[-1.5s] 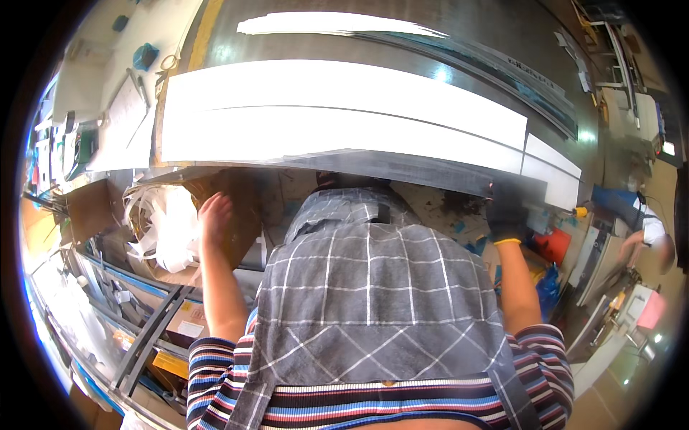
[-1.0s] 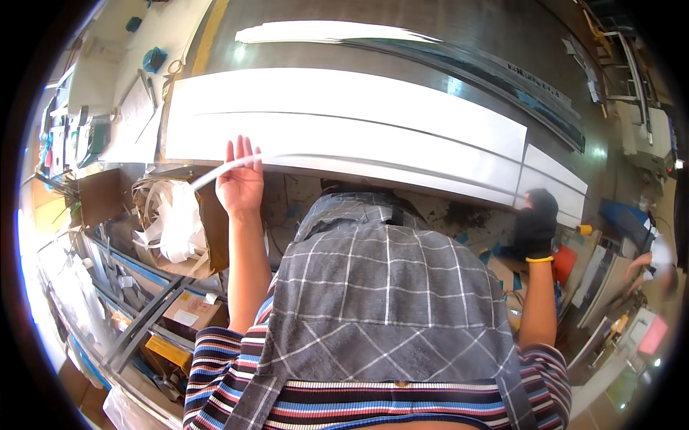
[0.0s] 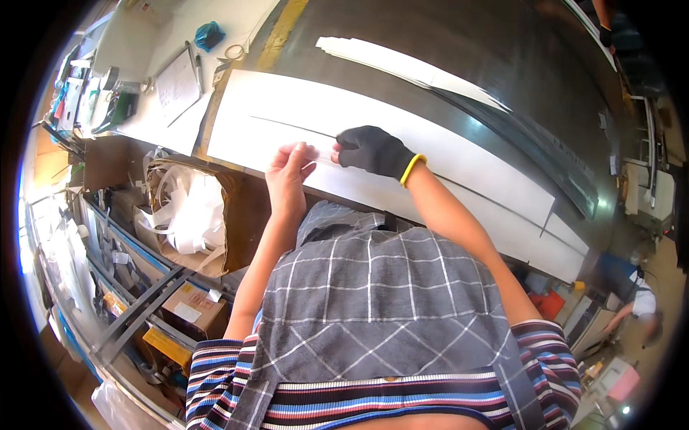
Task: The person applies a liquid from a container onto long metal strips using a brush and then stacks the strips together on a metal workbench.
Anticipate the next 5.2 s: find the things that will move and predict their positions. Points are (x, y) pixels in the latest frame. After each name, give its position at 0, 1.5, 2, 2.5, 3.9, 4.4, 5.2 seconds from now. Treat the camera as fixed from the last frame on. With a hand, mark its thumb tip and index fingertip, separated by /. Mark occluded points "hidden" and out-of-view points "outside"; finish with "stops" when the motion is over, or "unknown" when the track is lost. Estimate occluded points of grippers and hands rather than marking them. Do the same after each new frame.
long tapered dark adhesive strip: (388, 185) (323, 197) (346, 202) (385, 210) (367, 214) (369, 223) (388, 233)
left hand: (301, 145)/(301, 147) (254, 168)/(244, 148) (254, 166)/(248, 145) (223, 161)/(218, 142) (298, 199)/(288, 164) (264, 199)/(251, 165) (355, 234)/(363, 200)
right hand: (338, 152)/(343, 148) (283, 157)/(293, 154) (365, 227)/(357, 188) (485, 249)/(493, 249) (467, 243)/(476, 238) (490, 257)/(496, 255) (492, 258)/(507, 255)

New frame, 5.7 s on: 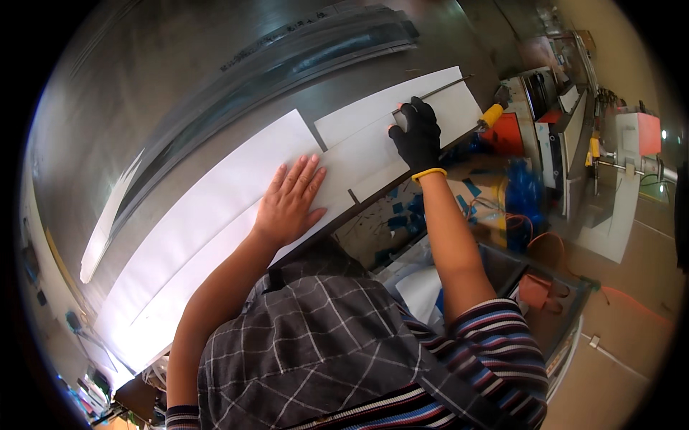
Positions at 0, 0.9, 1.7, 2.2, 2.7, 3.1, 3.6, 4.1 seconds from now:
long tapered dark adhesive strip: (245, 231) (258, 215) (252, 215) (253, 210) (254, 213) (264, 200) stops
white backing paper: hidden hidden hidden hidden (362, 198) (209, 277) (199, 299) (168, 360)
sealing iron with yellow handle: (492, 114) (492, 114) (492, 114) (492, 114) (492, 114) (494, 123) (495, 132) (360, 200)
left hand: (323, 208)/(323, 167) (362, 185)/(366, 144) unknown
right hand: (393, 127)/(403, 108) (398, 120)/(403, 105) (396, 130)/(403, 117) (403, 110)/(409, 107) (366, 165)/(367, 146) (463, 88)/(480, 79) (487, 120)/(496, 116) (357, 217)/(367, 205)

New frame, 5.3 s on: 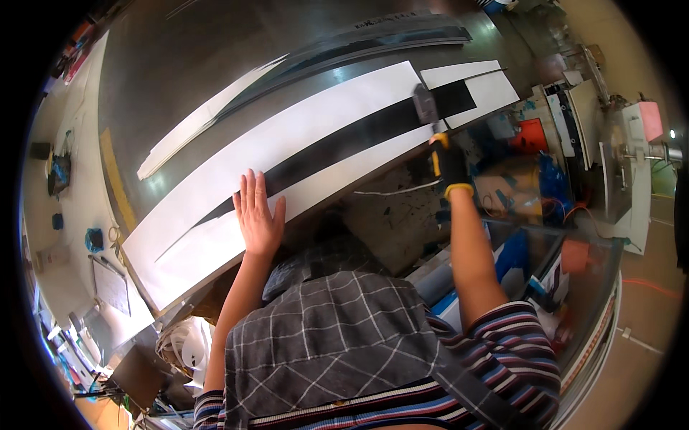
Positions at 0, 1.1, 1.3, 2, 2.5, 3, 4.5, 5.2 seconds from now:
sealing iron with yellow handle: (435, 132) (430, 130) (316, 246) (288, 249) (445, 150) (342, 219) (306, 216) (365, 196)
left hand: (276, 200)/(259, 175) (272, 200)/(243, 174) (274, 243)/(233, 222) (257, 281)/(226, 267) (280, 221)/(263, 196) (251, 239)/(229, 218) (245, 273)/(216, 258) (248, 225)/(224, 202)
right hand: (430, 137)/(432, 146) (429, 133)/(429, 135) (338, 239)/(345, 218) (289, 246)/(298, 232) (438, 147)/(435, 160) (349, 219)/(358, 211) (301, 225)/(310, 213) (360, 198)/(369, 191)

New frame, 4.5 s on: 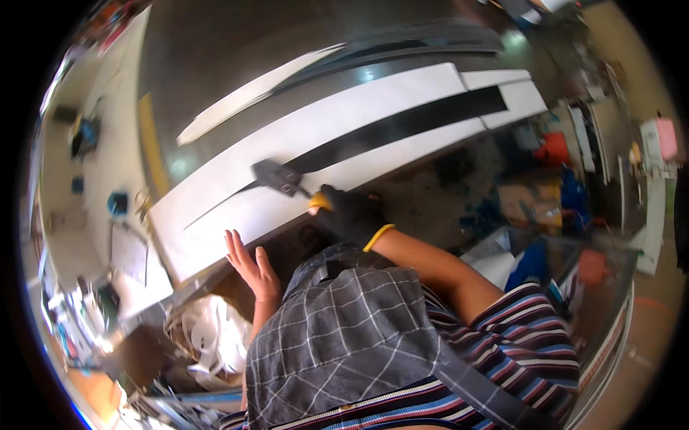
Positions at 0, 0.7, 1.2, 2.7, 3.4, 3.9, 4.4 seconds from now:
long tapered dark adhesive strip: (366, 138) (366, 138) (366, 138) (366, 138) (366, 138) (366, 138) (393, 144)
sealing iron with yellow handle: (308, 196) (367, 178) (460, 123) (475, 121) (496, 119) (545, 92) hidden
single thin dark rod: (515, 82) (515, 82) (515, 82) (515, 82) (515, 82) (515, 82) (455, 94)
left hand: (260, 248)/(235, 232) (269, 205)/(248, 182) (272, 205)/(249, 181) (341, 168)/(324, 138) (346, 165)/(327, 141) (342, 171)/(314, 160) (369, 170)/(347, 174)
right hand: (316, 208)/(327, 198) (376, 188)/(386, 182) (453, 134)/(449, 146) (466, 129)/(463, 138) (494, 126)/(491, 132) (530, 97)/(539, 94) (523, 84)/(524, 78)

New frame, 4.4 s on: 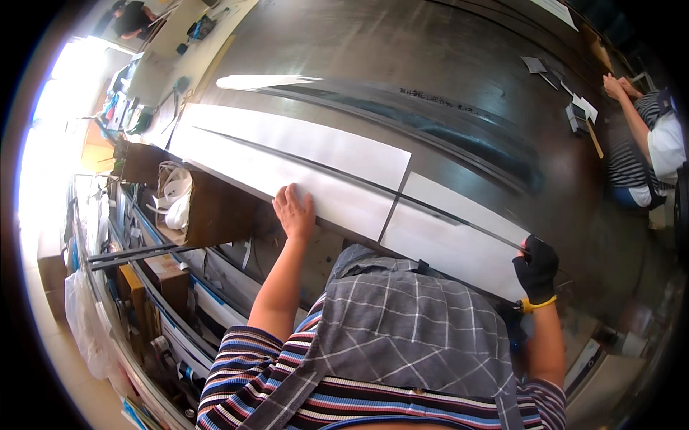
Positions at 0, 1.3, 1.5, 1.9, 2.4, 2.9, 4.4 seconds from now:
long tapered dark adhesive strip: (323, 189) (343, 175) stops
sealing iron with yellow handle: hidden (497, 295) (423, 260) (307, 208) (333, 231) (184, 157) (409, 258)
single thin dark rod: (344, 175) (487, 251) stops
left hand: (308, 196)/(291, 184) (264, 175)/(260, 157) (253, 173)/(252, 155) (255, 170)/(255, 152) (263, 170)/(261, 151) (187, 179)/(187, 168) (227, 160)/(223, 140)
right hand: (518, 253)/(523, 247) (489, 297)/(495, 300) (421, 273)/(434, 271) (321, 229)/(338, 220) (352, 247)/(369, 247) (202, 170)/(213, 167) (413, 268)/(421, 271)

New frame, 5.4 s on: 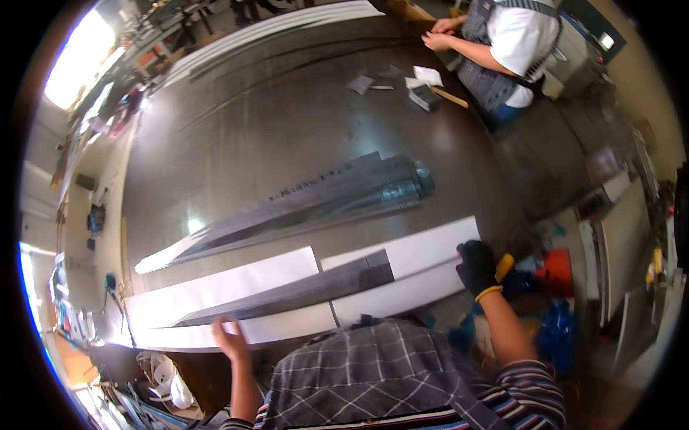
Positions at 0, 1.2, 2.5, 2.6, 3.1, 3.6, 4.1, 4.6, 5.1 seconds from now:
long tapered dark adhesive strip: (296, 293) (267, 183) stops
single thin dark rod: (425, 270) (384, 128) stops
bundle of long thin rods: hidden outside outside outside outside outside (191, 14) (146, 144) (272, 294)
left hand: (233, 323)/(221, 319) (278, 340)/(117, 203) (222, 76)/(196, 14) (260, 56)/(235, 12) outside/(257, 20) (197, 24)/(208, 36) (153, 69)/(166, 65) (73, 237)/(86, 242) (295, 276)/(301, 279)
right hand: (462, 261)/(466, 250) (401, 222)/(404, 214) (421, 12)/outside (414, 5)/outside (443, 96)/(448, 66) (452, 178)/(452, 154) (380, 139)/(377, 118) (272, 39)/(259, 19) (456, 229)/(460, 222)

